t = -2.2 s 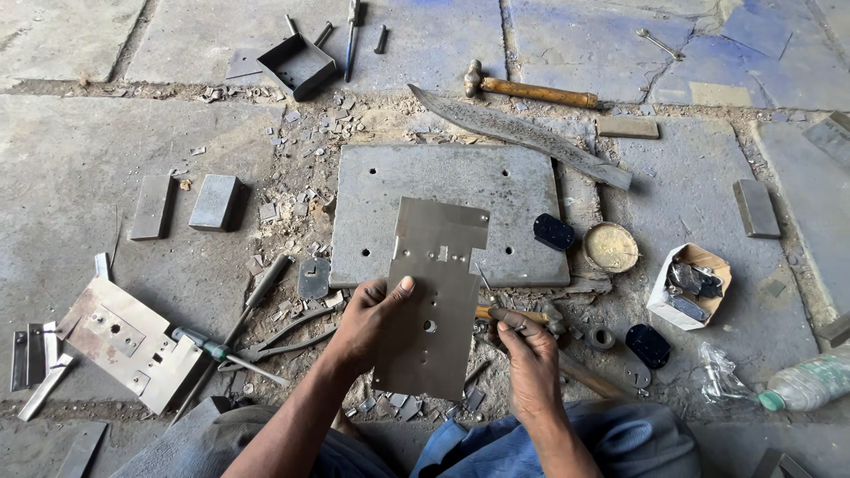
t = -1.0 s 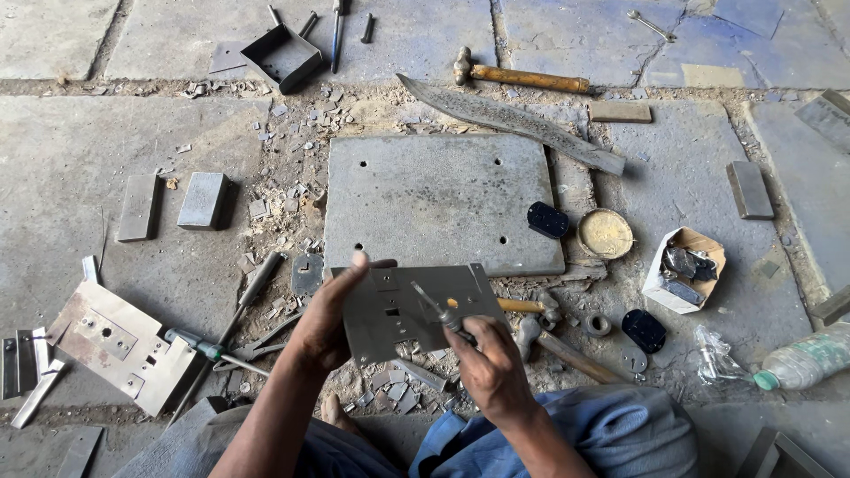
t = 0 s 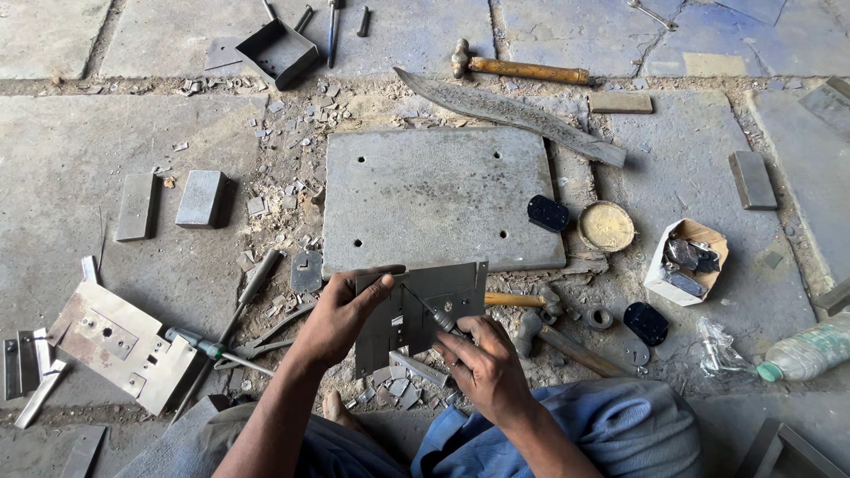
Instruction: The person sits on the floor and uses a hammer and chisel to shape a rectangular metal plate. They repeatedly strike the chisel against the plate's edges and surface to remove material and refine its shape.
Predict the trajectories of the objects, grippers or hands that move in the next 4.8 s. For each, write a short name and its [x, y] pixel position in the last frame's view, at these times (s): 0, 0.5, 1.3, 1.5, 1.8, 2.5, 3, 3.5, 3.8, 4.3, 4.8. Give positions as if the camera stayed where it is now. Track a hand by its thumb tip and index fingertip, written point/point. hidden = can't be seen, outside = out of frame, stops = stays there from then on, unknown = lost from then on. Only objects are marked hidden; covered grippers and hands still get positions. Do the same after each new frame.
dark metal plate with holes: [420, 313] [403, 324] [425, 314] [429, 313] [424, 309] [424, 307] [418, 305] [415, 309] [416, 308] stops
T-handle tap wrench: [444, 320] [445, 335] [453, 331] [459, 342] [436, 320] [450, 324] [436, 313] [430, 312] [429, 307] [434, 315] [455, 322]
left hand: [392, 281]/[400, 274] [401, 311]/[396, 313] [416, 308]/[419, 302] [416, 310]/[422, 296] [405, 300]/[410, 284] [404, 294]/[408, 279] [405, 296]/[410, 281] [404, 298]/[405, 288] [405, 299]/[404, 295] [409, 297]/[409, 289] [411, 298]/[404, 299]
right hand: [448, 358]/[441, 334] [440, 361]/[443, 349] [451, 328]/[450, 315] [457, 325]/[448, 320] [439, 367]/[448, 327] [458, 323]/[470, 292] [442, 327]/[434, 309] [446, 342]/[442, 305] [434, 342]/[432, 301] [445, 360]/[442, 312] [457, 324]/[456, 304]

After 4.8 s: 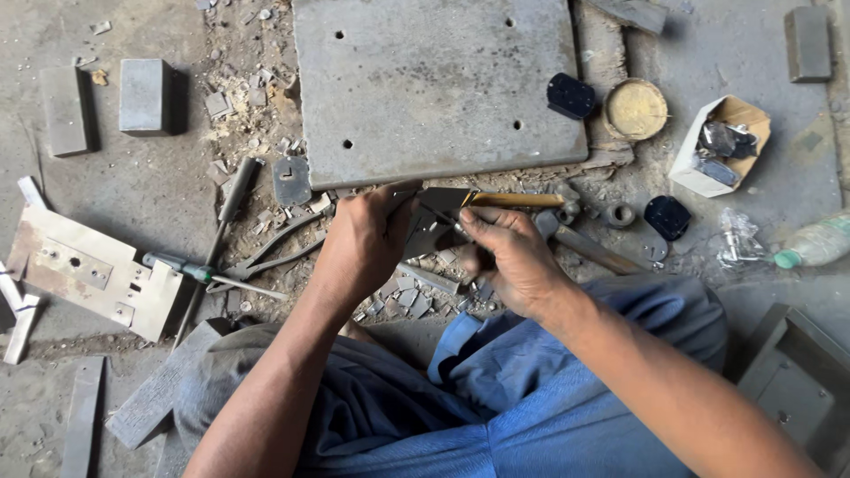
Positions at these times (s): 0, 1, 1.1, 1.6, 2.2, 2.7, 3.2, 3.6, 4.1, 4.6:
dark metal plate with holes: [425, 216] [422, 221] [417, 225] [427, 218] [415, 221] [428, 212] [411, 232] [511, 319] [396, 133] [519, 278]
T-handle tap wrench: [461, 230] [461, 236] [453, 236] [450, 229] [432, 221] [473, 233] [451, 245] [578, 356] [502, 190] [560, 284]
left hand: [411, 206]/[402, 207] [407, 211]/[412, 193] [403, 212]/[409, 195] [418, 211]/[419, 197] [402, 209]/[402, 196] [417, 208]/[420, 188] [392, 217]/[382, 201] [497, 297]/[499, 255] [429, 218]/[434, 159] [473, 269]/[484, 220]
right hand: [466, 232]/[460, 209] [463, 223]/[464, 196] [443, 259]/[446, 200] [467, 248]/[459, 221] [459, 261]/[438, 217] [467, 222]/[468, 194] [456, 298]/[441, 260] [588, 419]/[574, 350] [617, 175]/[574, 153] [559, 361]/[560, 283]

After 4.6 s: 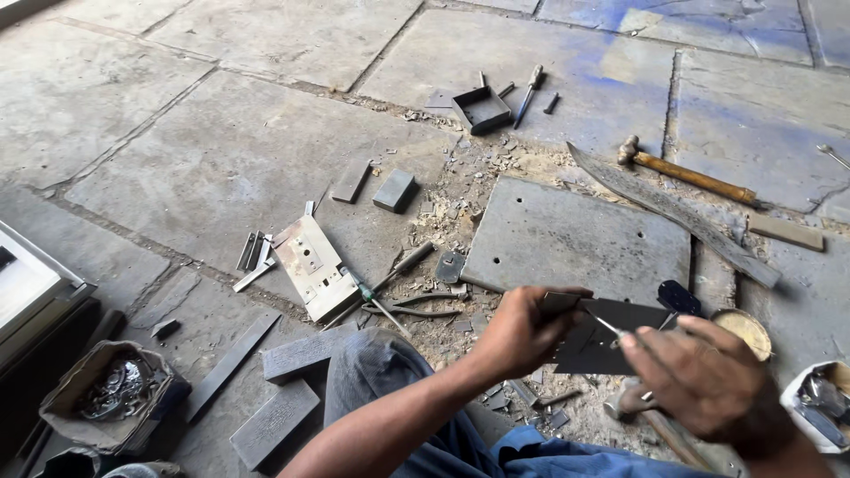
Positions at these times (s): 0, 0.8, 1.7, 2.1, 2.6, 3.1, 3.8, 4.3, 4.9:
dark metal plate with holes: [600, 336] [576, 297] [594, 303] [580, 201] [583, 310] [566, 290] [554, 286] [570, 271] [553, 288]
T-handle tap wrench: [627, 340] [615, 298] [640, 322] [583, 270] [625, 329] [601, 327] [613, 313] [581, 305] [593, 306]
left hand: [572, 317]/[588, 293] [548, 281]/[558, 259] [556, 291]/[565, 265] [562, 262]/[581, 243] [549, 305]/[552, 276] [533, 302]/[536, 280] [518, 298]/[522, 274] [540, 290]/[547, 266] [532, 289]/[541, 262]
right hand: [613, 397]/[627, 339] [625, 339]/[629, 288] [630, 357]/[626, 316] [630, 272]/[600, 295] [628, 386]/[642, 343] [655, 317]/[601, 308] [632, 345]/[625, 304] [612, 308]/[581, 308] [600, 338]/[598, 313]

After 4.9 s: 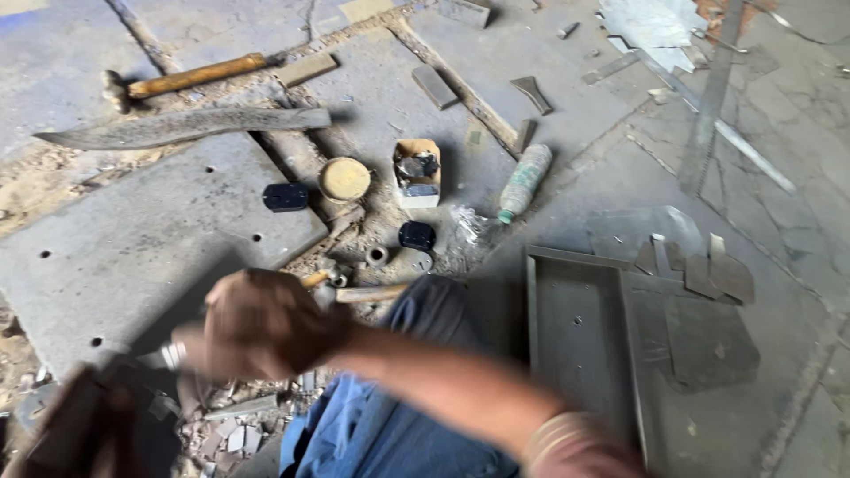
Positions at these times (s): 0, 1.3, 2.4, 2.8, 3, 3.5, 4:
dark metal plate with holes: [166, 339] [170, 351] [145, 331] [141, 328] [145, 326] [129, 325] [138, 321]
T-handle tap wrench: [173, 356] [204, 361] [229, 332] [215, 335] [240, 329] [205, 337] [210, 336]
left hand: [140, 367]/[116, 333] [137, 394]/[117, 358] [151, 366]/[139, 333] [138, 364]/[128, 333] [143, 367]/[132, 332] [123, 360]/[113, 330] [135, 362]/[123, 327]
right hand: [205, 383]/[198, 344] [244, 374]/[219, 350] [258, 323]/[254, 299] [238, 355]/[230, 315] [251, 299]/[251, 310] [220, 345]/[203, 301] [219, 337]/[207, 322]

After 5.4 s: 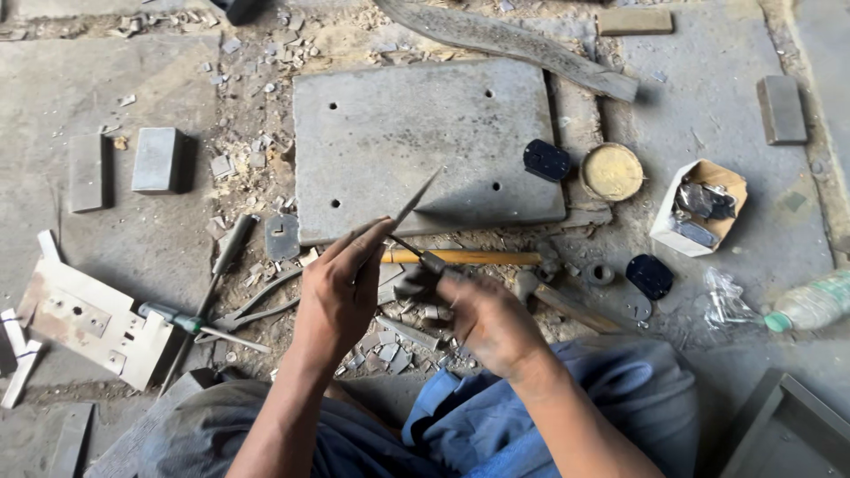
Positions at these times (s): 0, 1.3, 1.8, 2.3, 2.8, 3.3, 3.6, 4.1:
dark metal plate with holes: [402, 215] [397, 219] [375, 216] [386, 220] [387, 222] [378, 218] [385, 218] [384, 213]
left hand: [379, 247]/[387, 219] [371, 254]/[381, 221] [354, 244]/[362, 215] [366, 244]/[374, 218] [369, 247]/[377, 219] [358, 242]/[367, 217] [362, 245]/[371, 219] [351, 239]/[357, 213]
right hand: [452, 271]/[422, 265] [451, 283]/[435, 260] [460, 274]/[453, 252] [455, 273]/[435, 262] [453, 279]/[448, 260] [460, 274]/[451, 251] [460, 268]/[456, 245] [458, 270]/[437, 270]

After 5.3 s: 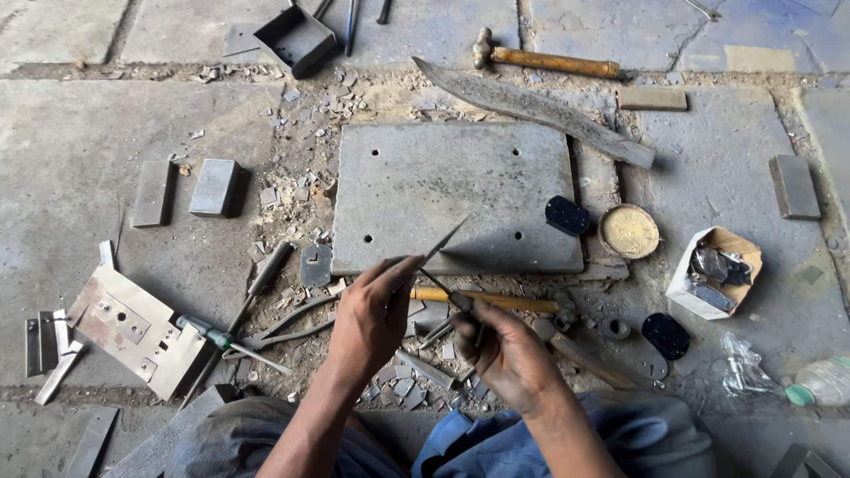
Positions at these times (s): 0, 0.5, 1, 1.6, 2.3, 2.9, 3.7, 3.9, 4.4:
dark metal plate with holes: [428, 256] [398, 250] [400, 256] [402, 256] [409, 251] [405, 251] [408, 255] [410, 258] [400, 256]
T-handle tap wrench: [461, 301] [473, 308] [431, 321] [429, 324] [427, 314] [418, 310] [407, 306] [419, 314] [403, 311]
left hand: [408, 276]/[418, 258] [372, 257]/[378, 266] [373, 259]/[373, 270] [376, 263]/[373, 277] [388, 272]/[385, 273] [384, 273]/[381, 286] [386, 278]/[376, 291] [387, 273]/[378, 288] [378, 273]/[366, 281]
right hand: [486, 307]/[473, 296] [478, 322]/[467, 306] [447, 338]/[428, 319] [445, 340]/[426, 320] [435, 323]/[424, 303] [419, 317]/[416, 306] [424, 329]/[421, 312] [414, 321]/[417, 311] [416, 330]/[408, 302]

